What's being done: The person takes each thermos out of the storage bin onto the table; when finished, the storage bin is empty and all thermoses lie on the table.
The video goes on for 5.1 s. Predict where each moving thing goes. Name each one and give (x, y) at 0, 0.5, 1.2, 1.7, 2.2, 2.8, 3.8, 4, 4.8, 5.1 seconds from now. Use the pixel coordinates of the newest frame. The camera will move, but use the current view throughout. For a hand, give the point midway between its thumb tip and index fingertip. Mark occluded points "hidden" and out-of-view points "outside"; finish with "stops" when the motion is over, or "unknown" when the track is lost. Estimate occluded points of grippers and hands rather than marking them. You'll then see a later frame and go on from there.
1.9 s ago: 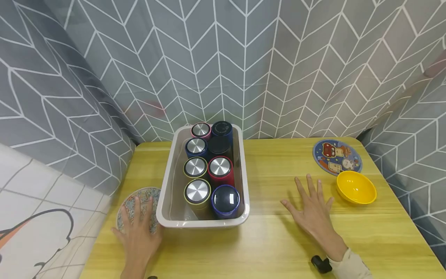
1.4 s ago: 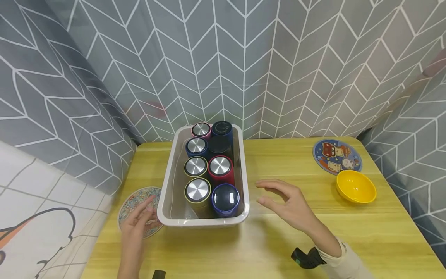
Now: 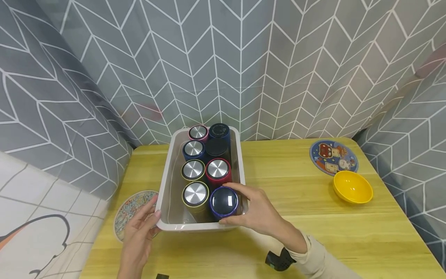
glossy blue thermos: (224, 203) (225, 201) (238, 190) (257, 179) (281, 160) (294, 147) (301, 145) (300, 144) (295, 141) (295, 141)
right hand: (219, 206) (220, 202) (240, 188) (267, 175) (292, 150) (299, 133) (305, 128) (305, 127) (266, 137) (238, 154)

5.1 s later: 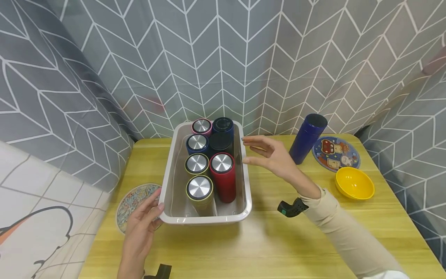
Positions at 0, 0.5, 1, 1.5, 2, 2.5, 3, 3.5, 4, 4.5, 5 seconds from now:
red thermos with a steel lid: (224, 177) (224, 177) (224, 178) (223, 178) (224, 178) (231, 168) (244, 160) (265, 154) (277, 145) (279, 141) (284, 142)
right hand: (243, 150) (228, 162) (221, 168) (216, 170) (219, 171) (230, 160) (250, 150) (276, 141) (287, 129) (285, 123) (289, 126)

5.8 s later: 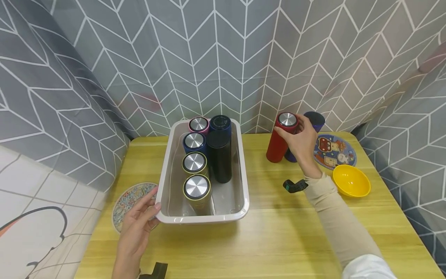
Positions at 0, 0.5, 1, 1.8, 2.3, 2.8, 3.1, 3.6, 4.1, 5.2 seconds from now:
black thermos: (220, 157) (220, 157) (220, 157) (220, 157) (220, 157) (220, 157) (220, 157) (220, 156) (220, 156) (230, 144)
right hand: (284, 120) (285, 119) (287, 117) (267, 111) (232, 133) (221, 138) (217, 139) (214, 141) (213, 144) (230, 130)

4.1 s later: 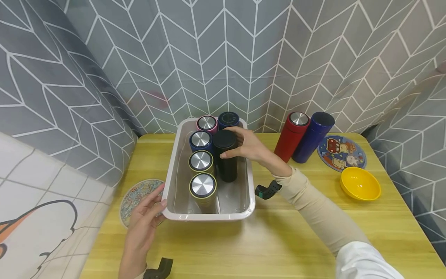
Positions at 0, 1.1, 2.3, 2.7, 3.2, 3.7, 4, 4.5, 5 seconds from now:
black thermos: (226, 156) (237, 144) (275, 133) (272, 140) (266, 143) (265, 140) (264, 139) stops
right hand: (220, 144) (237, 129) (279, 116) (273, 123) (267, 128) (266, 126) (265, 125) (264, 124) (265, 120)

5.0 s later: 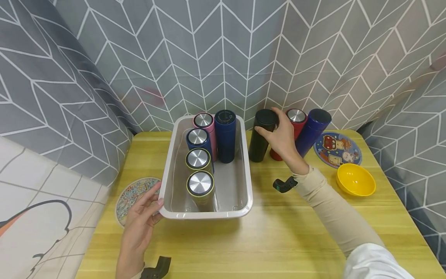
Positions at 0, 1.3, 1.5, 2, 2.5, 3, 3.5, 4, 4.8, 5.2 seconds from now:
matte navy thermos with a dark lid: (226, 136) (226, 136) (226, 136) (226, 136) (225, 135) (227, 135) (228, 135) (228, 135) (235, 125) (251, 120)
right hand: (263, 117) (239, 110) (234, 109) (228, 112) (222, 118) (222, 119) (221, 121) (222, 121) (229, 106) (243, 99)

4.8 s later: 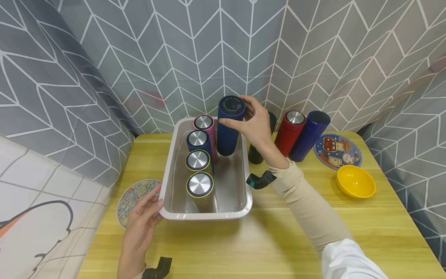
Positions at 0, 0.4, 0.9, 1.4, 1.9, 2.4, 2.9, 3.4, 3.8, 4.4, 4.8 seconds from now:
matte navy thermos with a dark lid: (229, 126) (238, 120) (264, 129) (283, 149) (300, 155) (309, 156) (312, 157) stops
right hand: (228, 108) (241, 101) (265, 107) (290, 126) (309, 138) (319, 140) (322, 142) (323, 140) (324, 139) (326, 134) (323, 132)

